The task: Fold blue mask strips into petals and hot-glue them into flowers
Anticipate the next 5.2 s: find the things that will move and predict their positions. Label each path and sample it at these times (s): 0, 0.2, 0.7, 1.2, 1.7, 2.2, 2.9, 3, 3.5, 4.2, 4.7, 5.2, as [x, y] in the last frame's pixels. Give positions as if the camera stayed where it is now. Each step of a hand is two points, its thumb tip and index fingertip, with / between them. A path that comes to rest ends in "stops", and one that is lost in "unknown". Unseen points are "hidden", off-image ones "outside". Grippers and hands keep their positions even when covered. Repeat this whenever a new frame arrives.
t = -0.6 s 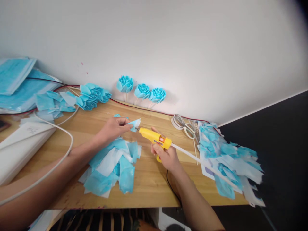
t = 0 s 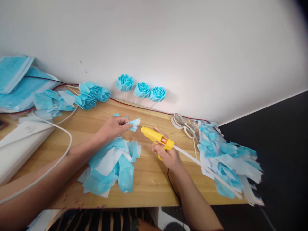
yellow hot glue gun: [158, 138] [158, 138] [155, 139] [157, 139] [156, 140] [164, 134] [176, 147] stops
folded blue mask petal: [134, 124] [135, 124] [136, 123] [136, 125] [136, 126] [136, 124] [141, 130] [141, 131] [137, 130] [135, 130] [137, 128] [138, 127]
left hand: [133, 125]/[130, 129] [133, 125]/[131, 129] [133, 125]/[132, 129] [133, 127]/[132, 130] [135, 128]/[134, 131] [135, 125]/[130, 129] [139, 132]/[137, 135] [139, 132]/[138, 135] [136, 130]/[133, 134] [136, 130]/[131, 135] [135, 128]/[131, 132] [136, 127]/[132, 132]
right hand: [154, 144]/[152, 129] [153, 145]/[150, 129] [151, 146]/[150, 128] [153, 145]/[152, 128] [151, 147]/[152, 128] [160, 139]/[163, 122] [150, 128]/[145, 125] [145, 127]/[141, 126] [144, 128]/[141, 127] [141, 128]/[133, 121] [152, 115]/[144, 112] [145, 126]/[141, 123]

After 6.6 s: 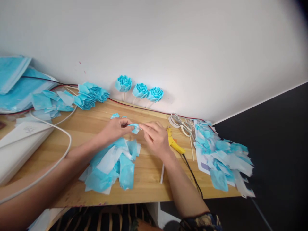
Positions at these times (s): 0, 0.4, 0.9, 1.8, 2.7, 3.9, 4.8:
folded blue mask petal: [135, 128] [135, 128] [135, 128] [134, 125] [137, 131] [138, 133] [138, 134]
right hand: [146, 131]/[136, 125] [145, 129]/[137, 126] [147, 129]/[137, 127] [149, 129]/[138, 127] [139, 132]/[137, 119] [140, 134]/[137, 118] [139, 134]/[141, 115]

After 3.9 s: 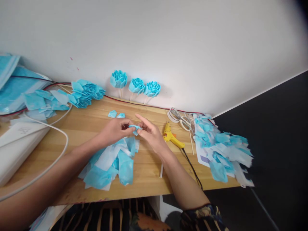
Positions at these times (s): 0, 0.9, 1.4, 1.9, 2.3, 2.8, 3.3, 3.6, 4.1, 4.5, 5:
folded blue mask petal: [135, 130] [136, 130] [135, 129] [134, 128] [134, 128] [134, 130] [138, 122] [136, 122] [136, 122] [137, 124] [133, 127]
left hand: [135, 128]/[133, 132] [136, 125]/[133, 129] [135, 123]/[130, 130] [135, 120]/[132, 128] [135, 123]/[131, 129] [135, 125]/[131, 130] [136, 122]/[134, 128] [136, 127]/[132, 131] [134, 125]/[130, 130] [134, 118]/[131, 127] [134, 125]/[132, 128]
right hand: [137, 130]/[134, 114] [137, 131]/[139, 111] [135, 132]/[134, 114] [136, 131]/[135, 114] [135, 132]/[136, 113] [136, 132]/[134, 116] [141, 126]/[140, 112] [139, 126]/[139, 113] [139, 128]/[138, 113] [139, 128]/[141, 111] [136, 132]/[138, 110]

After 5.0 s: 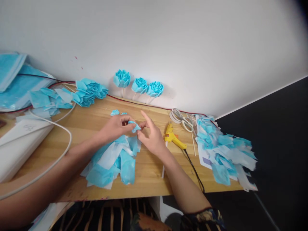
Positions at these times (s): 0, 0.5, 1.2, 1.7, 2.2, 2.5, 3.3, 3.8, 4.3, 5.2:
yellow hot glue gun: [172, 137] [172, 137] [172, 137] [172, 137] [172, 137] [172, 137] [172, 135] [171, 134] [178, 127] [150, 117]
left hand: [137, 125]/[135, 128] [136, 122]/[134, 126] [136, 122]/[134, 126] [136, 123]/[132, 127] [138, 130]/[140, 123] [137, 120]/[138, 108] [108, 119]/[111, 119] [106, 120]/[114, 117] [107, 121]/[114, 119] [113, 113]/[115, 116]
right hand: [139, 131]/[141, 110] [155, 127]/[153, 130] [148, 123]/[143, 117] [168, 112]/[164, 119] [141, 129]/[139, 123] [148, 124]/[147, 117] [176, 139]/[172, 131] [182, 145]/[173, 129] [175, 133]/[177, 121] [152, 117]/[146, 124]

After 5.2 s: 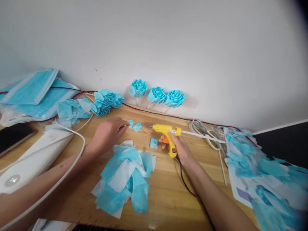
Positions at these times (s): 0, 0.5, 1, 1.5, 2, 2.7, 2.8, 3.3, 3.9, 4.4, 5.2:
yellow hot glue gun: [168, 134] [176, 135] [174, 136] [173, 136] [193, 139] [205, 163] stops
blue and white mask strip: hidden hidden hidden hidden hidden [148, 167] [148, 167] [149, 158] [163, 151] [164, 155] [158, 149]
left hand: [127, 126]/[128, 127] [147, 132]/[145, 135] [134, 139]/[131, 144] [128, 178]/[132, 181] [113, 174]/[116, 185] [121, 169]/[128, 169] [127, 169]/[134, 168] [133, 186]/[133, 182] [132, 162]/[132, 164] [161, 157]/[153, 159] [154, 144]/[147, 143]
right hand: [170, 133]/[162, 139] [176, 131]/[168, 131] [176, 131]/[168, 130] [176, 131]/[167, 132] [187, 143]/[187, 131] [188, 164]/[180, 153] [171, 169]/[160, 159] [151, 163]/[152, 165] [167, 143]/[166, 146] [166, 143]/[165, 148] [161, 149]/[159, 125]

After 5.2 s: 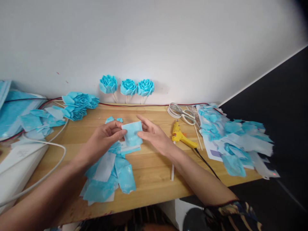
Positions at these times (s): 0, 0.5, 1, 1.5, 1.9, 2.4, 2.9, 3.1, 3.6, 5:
blue and white mask strip: [132, 133] [136, 123] [122, 129] [127, 133] [122, 128] [123, 130] [127, 127] [127, 128] [126, 128] [123, 124]
left hand: [129, 130]/[124, 132] [119, 122]/[124, 133] [123, 127]/[124, 130] [122, 125]/[128, 129] [124, 128]/[124, 130] [128, 131]/[126, 134] [130, 134]/[129, 131] [131, 136]/[128, 131] [125, 133]/[125, 129] [123, 129]/[123, 139]
right hand: [136, 133]/[135, 114] [143, 126]/[139, 112] [136, 139]/[129, 131] [137, 132]/[136, 116] [144, 127]/[138, 120] [134, 136]/[131, 136] [136, 131]/[136, 133] [136, 132]/[135, 133] [137, 130]/[139, 112] [142, 134]/[134, 123]

